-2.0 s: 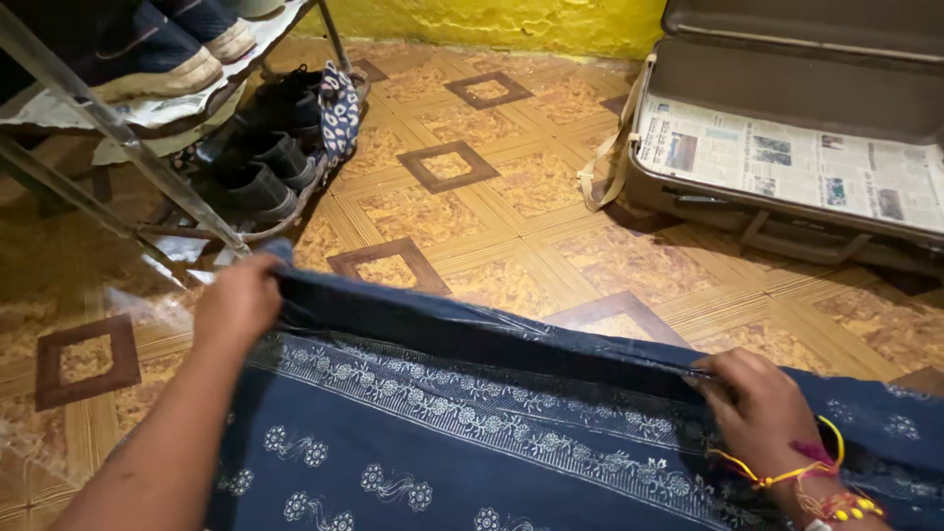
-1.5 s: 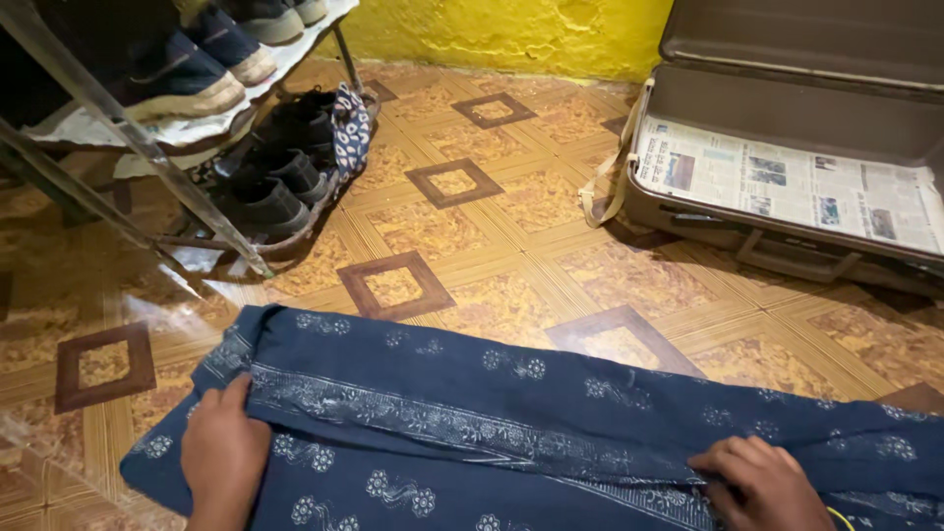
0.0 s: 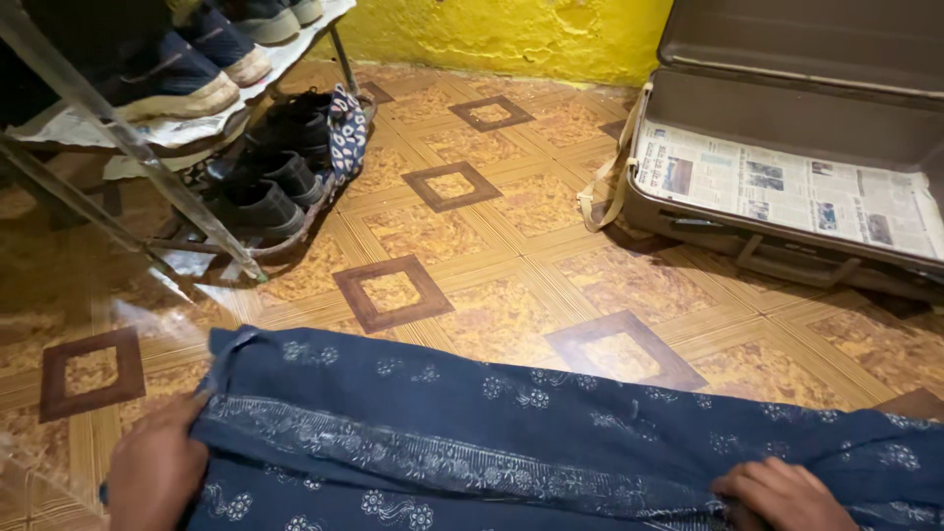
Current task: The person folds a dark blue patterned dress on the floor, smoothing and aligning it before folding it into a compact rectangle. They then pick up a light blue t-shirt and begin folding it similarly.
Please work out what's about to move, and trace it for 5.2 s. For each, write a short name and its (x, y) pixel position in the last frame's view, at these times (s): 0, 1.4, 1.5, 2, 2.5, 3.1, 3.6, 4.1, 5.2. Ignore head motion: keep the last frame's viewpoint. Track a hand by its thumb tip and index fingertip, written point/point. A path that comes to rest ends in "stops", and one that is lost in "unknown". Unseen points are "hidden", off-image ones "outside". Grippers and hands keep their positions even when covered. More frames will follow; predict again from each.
dark blue patterned dress: (561, 465) (544, 448) (544, 447) (550, 447) (551, 448) (544, 445) (554, 458) (645, 484) (646, 463)
left hand: (185, 434)/(198, 387) (210, 312)/(205, 321) (246, 319)/(230, 328) (236, 322)/(212, 340) (230, 320)/(229, 329) (313, 362)/(285, 329) (252, 364)/(212, 342) outside/(709, 469) (733, 510)/(745, 477)
right hand: (739, 511)/(719, 487) (598, 441)/(603, 374) (599, 441)/(603, 375) (597, 436)/(602, 374) (598, 437)/(603, 375) (598, 436)/(607, 369) (591, 439)/(615, 369) (751, 449)/(749, 411) outside

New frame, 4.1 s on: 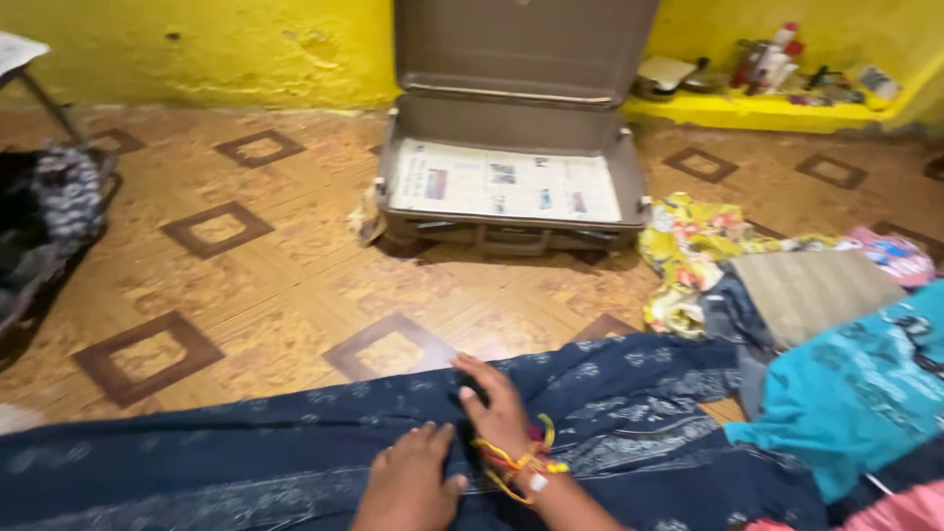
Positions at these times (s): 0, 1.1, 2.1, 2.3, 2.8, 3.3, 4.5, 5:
dark blue patterned dress: (383, 457) (381, 438) (332, 495) (368, 488) (320, 492) (299, 484) (444, 466) (474, 470)
left hand: (455, 481)/(439, 422) (460, 448)/(468, 417) (426, 429)/(387, 388) (351, 445)/(302, 413) (53, 493)/(18, 502) outside (349, 459)/(322, 462) (417, 478)/(403, 439)
right hand: (464, 393)/(460, 362) (699, 386)/(689, 372) (573, 440)/(583, 389) (570, 435)/(584, 386) outside/(296, 458) outside/(323, 466) (387, 464)/(395, 455) (442, 425)/(409, 453)

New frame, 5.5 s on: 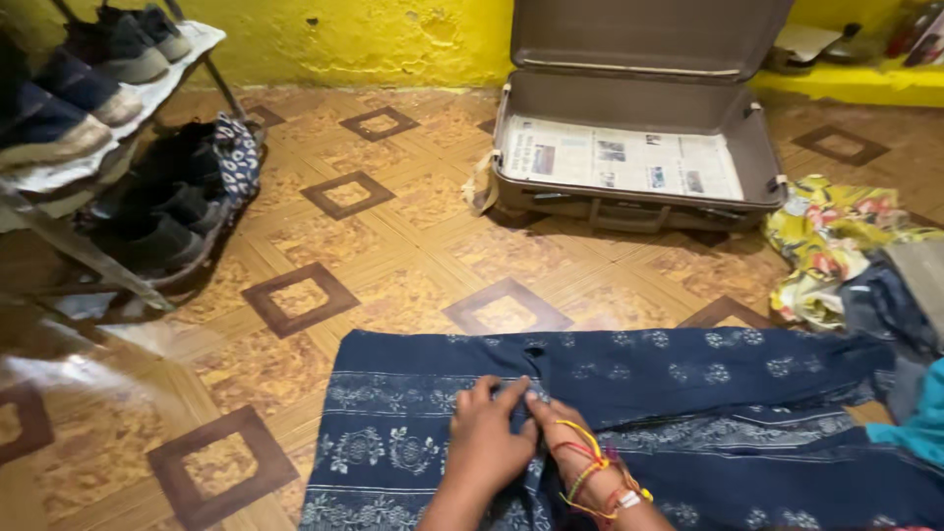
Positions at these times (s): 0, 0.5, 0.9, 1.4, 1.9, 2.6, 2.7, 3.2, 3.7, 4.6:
dark blue patterned dress: (597, 420) (576, 430) (571, 428) (574, 432) (577, 432) (586, 434) (582, 437) (585, 435) (585, 435) (531, 416)
left hand: (525, 426)/(517, 380) (520, 432)/(508, 389) (517, 430)/(504, 388) (510, 419)/(504, 395) (508, 418)/(501, 397) (503, 410)/(496, 396) (508, 407)/(495, 396) (480, 420)/(472, 412) (483, 422)/(476, 410) (373, 337)/(373, 332)
right hand: (526, 399)/(522, 411) (530, 363)/(514, 344) (558, 331)/(562, 330) (520, 505)/(548, 500) (555, 498)/(554, 493) (532, 466)/(564, 444) (519, 463)/(546, 448) (474, 505)/(481, 464) (517, 421)/(524, 420) (561, 367)/(576, 356)

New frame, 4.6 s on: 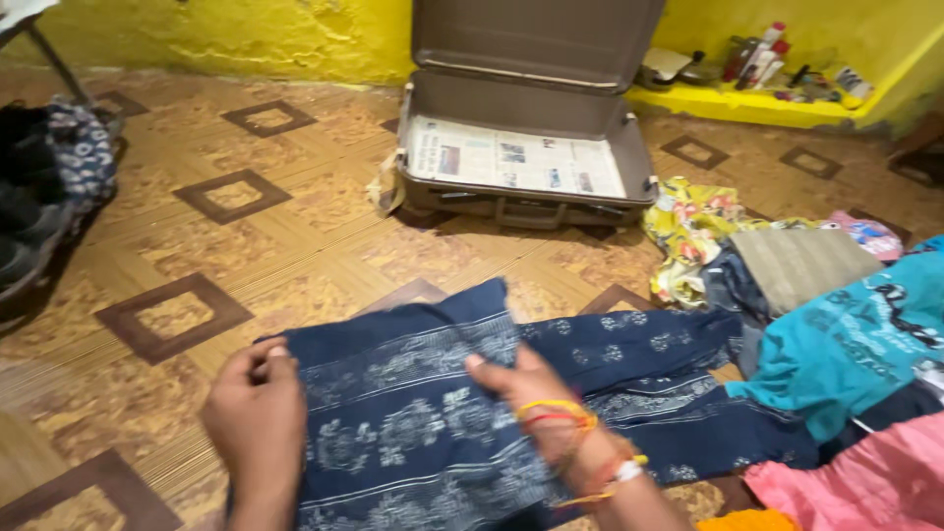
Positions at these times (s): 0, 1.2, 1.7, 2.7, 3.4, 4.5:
dark blue patterned dress: (457, 413) (569, 408) (578, 398) (490, 400) (505, 397) (489, 407)
left hand: (281, 353)/(281, 348) (411, 394)/(371, 407) (422, 398)/(383, 409) (460, 398)/(432, 346) (511, 368)/(490, 328) (359, 341)/(326, 314)
right hand: (483, 361)/(496, 348) (708, 367)/(717, 369) (741, 358)/(759, 347) (558, 387)/(569, 334) (542, 383)/(546, 327) (556, 372)/(557, 324)

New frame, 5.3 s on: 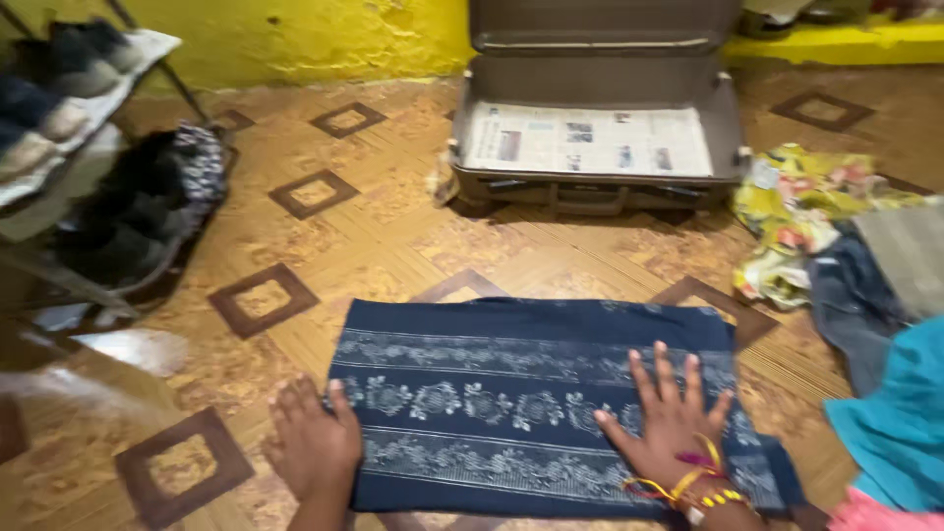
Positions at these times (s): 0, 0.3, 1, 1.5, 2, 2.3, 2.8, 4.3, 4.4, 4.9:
dark blue patterned dress: (546, 406) (528, 400) (631, 391) (639, 390) (651, 396) (647, 392) (649, 393) (623, 359) stops
left hand: (337, 383)/(298, 372) (340, 375)/(307, 383) (533, 388)/(535, 375) (473, 367)/(471, 365) (545, 383)/(516, 366) (599, 413)/(572, 341) (631, 468)/(573, 397) (545, 404)/(531, 403) stops
right hand: (598, 418)/(634, 349) (590, 412)/(627, 347) (544, 347)/(540, 353) (715, 363)/(716, 341) (738, 376)/(753, 359) (703, 385)/(716, 355) (670, 402)/(662, 338) (678, 463)/(706, 465) (680, 463)/(711, 468) (694, 459)/(709, 468)

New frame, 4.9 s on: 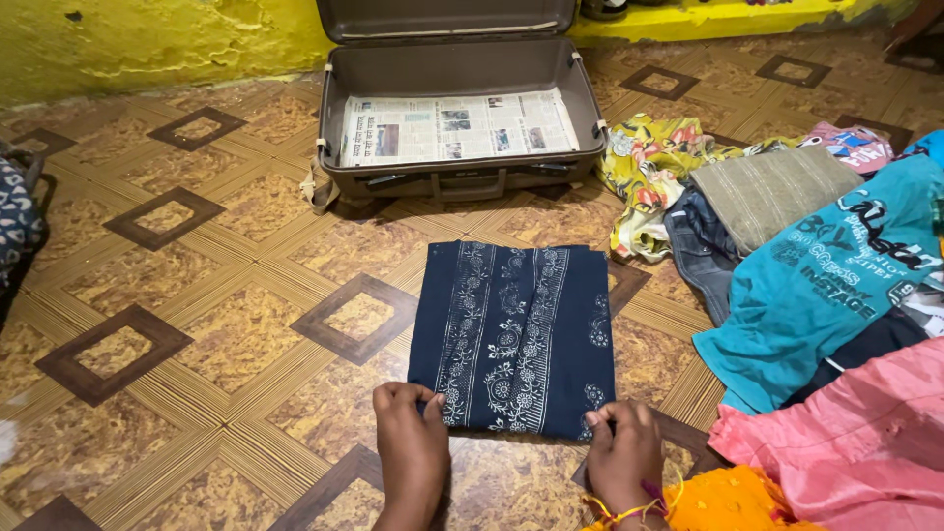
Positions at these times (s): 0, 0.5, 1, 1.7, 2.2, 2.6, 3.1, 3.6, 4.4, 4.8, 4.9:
dark blue patterned dress: (513, 336) (502, 316) (503, 317) (504, 309) (506, 312) (506, 311) (504, 319) (506, 335) (506, 349) stops
left hand: (439, 398)/(428, 399) (440, 386)/(427, 384) (412, 384)/(418, 391) (417, 394)/(402, 387) (426, 389)/(412, 393) (410, 389)/(411, 397) (406, 387)/(391, 382) (418, 361)/(405, 376) (409, 322)/(404, 341) (418, 267)/(399, 289) (419, 257)/(406, 277)
right hand: (591, 415)/(605, 419) (574, 394)/(585, 393) (598, 394)/(605, 394) (589, 407)/(610, 406) (593, 401)/(603, 400) (607, 397)/(615, 398) (604, 398)/(623, 384) (603, 355)/(615, 361) (587, 307)/(600, 318) (569, 263)/(588, 263) (560, 259)/(577, 257)

